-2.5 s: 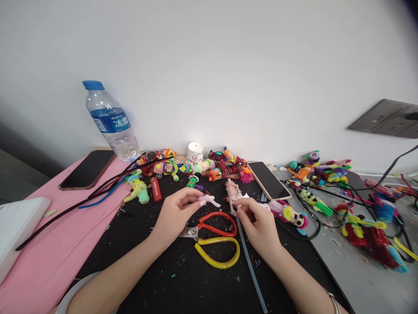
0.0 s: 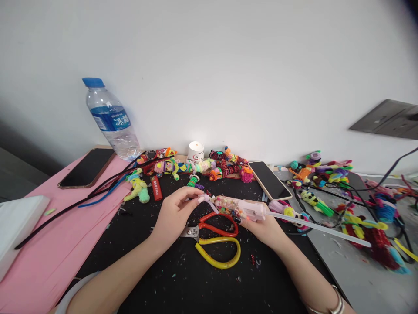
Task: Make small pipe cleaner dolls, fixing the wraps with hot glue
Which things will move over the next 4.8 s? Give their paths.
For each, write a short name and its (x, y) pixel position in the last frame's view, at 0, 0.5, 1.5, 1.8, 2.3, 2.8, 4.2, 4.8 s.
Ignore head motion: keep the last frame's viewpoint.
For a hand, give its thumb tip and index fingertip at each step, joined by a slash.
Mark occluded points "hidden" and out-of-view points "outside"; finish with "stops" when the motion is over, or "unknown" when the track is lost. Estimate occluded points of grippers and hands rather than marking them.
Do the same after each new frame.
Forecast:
pink hot glue gun: (243, 208) (243, 208) (243, 207) (244, 202) (243, 208) (243, 207) (244, 203) (245, 198)
right hand: (235, 217)/(233, 208) (235, 215)/(231, 210) (236, 213)/(229, 205) (239, 211)/(231, 198) (238, 219)/(235, 206) (237, 214)/(230, 204) (240, 211)/(236, 209) (241, 206)/(238, 204)

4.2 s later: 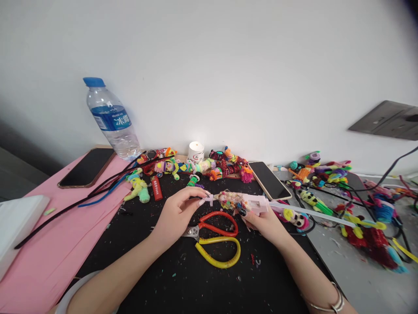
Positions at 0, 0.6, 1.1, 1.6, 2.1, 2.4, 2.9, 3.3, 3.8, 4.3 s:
pale pink pipe cleaner doll: (208, 199) (208, 197) (204, 193) (210, 201) (218, 223) (219, 227) (223, 232) (220, 223) (217, 213) (216, 212)
pink hot glue gun: (244, 203) (245, 198) (237, 197) stops
left hand: (202, 199)/(206, 199) (201, 199)/(206, 198) (199, 193)/(201, 190) (206, 201)/(206, 198) (215, 221)/(219, 222) (217, 224)/(220, 226) (221, 229)/(222, 229) (219, 222)/(217, 220) (216, 213)/(211, 211) (215, 213)/(210, 213)
right hand: (240, 210)/(236, 208) (241, 206)/(238, 204) (245, 207)/(241, 192) (241, 209)/(239, 199) (232, 223)/(229, 231) (232, 219)/(237, 232) (231, 221)/(233, 226) (232, 218)/(226, 220) (230, 219)/(224, 219) (229, 224)/(222, 225)

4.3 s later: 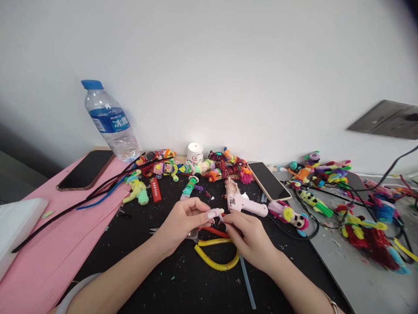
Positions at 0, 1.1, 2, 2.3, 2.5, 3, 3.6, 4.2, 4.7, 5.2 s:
pale pink pipe cleaner doll: (215, 214) (216, 220) (205, 201) (203, 196) (201, 195) (203, 199) stops
pink hot glue gun: (239, 200) (239, 200) (237, 200) (238, 200) (244, 197) (239, 210) (239, 210) (240, 207) stops
left hand: (214, 215)/(208, 214) (215, 220)/(211, 227) (205, 202)/(202, 198) (200, 195)/(199, 193) (198, 194)/(198, 191) (201, 196)/(201, 195) stops
right hand: (228, 225)/(221, 227) (230, 225)/(228, 235) (249, 210)/(242, 192) (247, 209)/(242, 196) (241, 205)/(239, 199) (231, 216)/(236, 217) (233, 215)/(236, 217) (235, 215)/(234, 213) (236, 213)/(230, 206) (237, 213)/(229, 202)

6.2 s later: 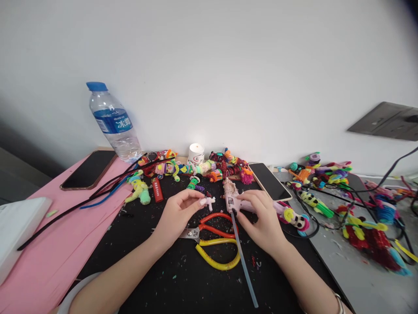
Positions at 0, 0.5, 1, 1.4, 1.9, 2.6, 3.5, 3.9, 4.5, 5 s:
pale pink pipe cleaner doll: (207, 201) (217, 218) (218, 222) (220, 226) (220, 224) (220, 229) (219, 216) (212, 204) (203, 196) (205, 198)
pink hot glue gun: (236, 199) (236, 199) (236, 199) (236, 199) (236, 199) (236, 199) (236, 199) (236, 200) (245, 206) (243, 207)
left hand: (206, 200)/(205, 199) (216, 216)/(216, 218) (216, 220)/(217, 222) (218, 223)/(219, 228) (219, 225)/(220, 219) (220, 228)/(221, 229) (216, 220)/(217, 218) (208, 208)/(210, 207) (201, 197)/(201, 193) (203, 199)/(203, 196)
right hand: (239, 211)/(237, 201) (221, 226)/(226, 226) (231, 218)/(230, 225) (231, 218)/(229, 226) (232, 217)/(231, 227) (231, 222)/(231, 228) (236, 216)/(231, 215) (248, 210)/(243, 193) (237, 212)/(237, 211) (236, 214)/(238, 215)

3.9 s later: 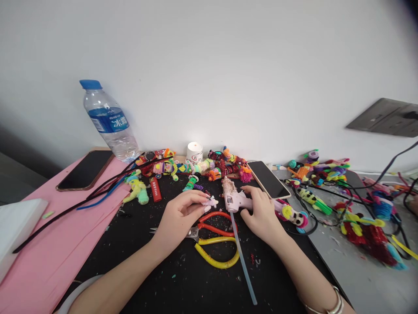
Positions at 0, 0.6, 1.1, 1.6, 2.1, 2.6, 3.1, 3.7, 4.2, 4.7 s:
pale pink pipe cleaner doll: (210, 203) (201, 195) (203, 197) (203, 198) (205, 199) (217, 212) (220, 222) stops
pink hot glue gun: (235, 198) (243, 204) (242, 206) (241, 205) (239, 198) stops
left hand: (207, 207)/(208, 206) (200, 196)/(200, 192) (201, 198)/(202, 195) (202, 198)/(202, 196) (202, 198)/(202, 195) (215, 211)/(211, 209) (222, 221)/(217, 218) (221, 224)/(214, 220) (220, 224)/(215, 222) (217, 222)/(215, 221)
right hand: (247, 208)/(242, 191) (236, 210)/(236, 209) (235, 212)/(236, 213) (235, 211)/(236, 211) (239, 205)/(238, 199) (235, 214)/(232, 202) (231, 219)/(222, 219) (228, 222)/(218, 218) (228, 221)/(218, 218) (228, 220)/(221, 209)

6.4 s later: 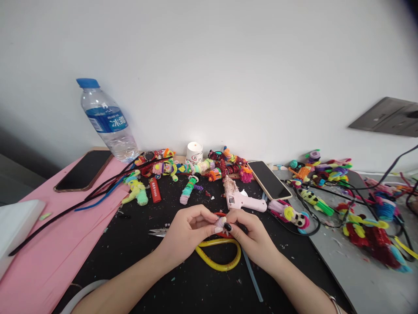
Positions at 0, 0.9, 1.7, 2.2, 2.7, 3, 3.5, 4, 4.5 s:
pale pink pipe cleaner doll: (220, 224) (220, 223) (220, 223) (220, 223) (220, 223) (220, 223) (220, 223) (209, 206) (220, 220)
left hand: (224, 230)/(217, 224) (220, 227)/(217, 226) (219, 226)/(217, 226) (219, 227)/(216, 227) (220, 226)/(217, 227) (219, 226)/(216, 228) (220, 226)/(217, 227) (211, 207)/(210, 203) (221, 224)/(219, 220)
right hand: (227, 224)/(227, 233) (226, 224)/(225, 232) (226, 224)/(223, 232) (226, 223)/(223, 231) (226, 223)/(224, 232) (226, 223)/(224, 233) (227, 223)/(224, 232) (234, 216)/(228, 217) (230, 219)/(222, 219)

